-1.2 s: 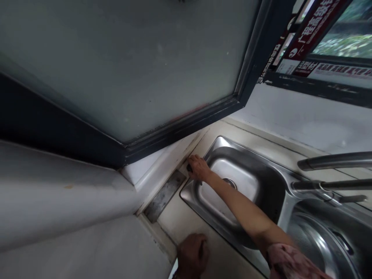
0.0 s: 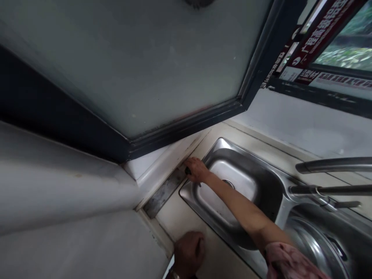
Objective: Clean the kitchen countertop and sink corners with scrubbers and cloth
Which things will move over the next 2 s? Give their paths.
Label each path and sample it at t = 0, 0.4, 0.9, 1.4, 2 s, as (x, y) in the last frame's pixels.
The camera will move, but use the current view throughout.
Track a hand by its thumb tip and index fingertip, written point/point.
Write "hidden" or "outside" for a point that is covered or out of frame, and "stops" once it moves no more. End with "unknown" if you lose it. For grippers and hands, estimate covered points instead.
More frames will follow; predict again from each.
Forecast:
steel wool scrubber: (189, 171) (204, 181) (262, 233) (254, 243) hidden
left hand: (200, 241)/(204, 241) (197, 241)/(203, 240) (199, 237)/(201, 232) (199, 234)/(202, 232) (198, 236)/(203, 236)
right hand: (189, 175)/(184, 166) (204, 181)/(198, 168) (266, 214)/(259, 213) (261, 225)/(251, 220) (190, 163)/(198, 157)

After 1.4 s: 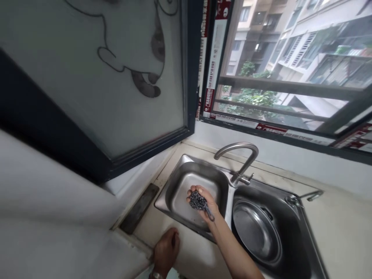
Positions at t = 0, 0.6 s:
right hand: (199, 189)/(196, 191) (163, 179)/(169, 173)

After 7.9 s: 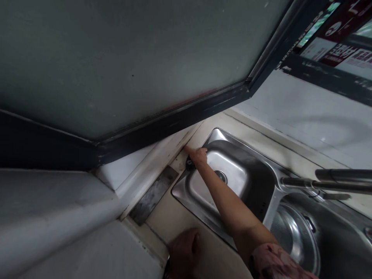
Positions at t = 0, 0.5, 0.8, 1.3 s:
steel wool scrubber: (196, 160) (203, 158) (180, 161) (178, 161)

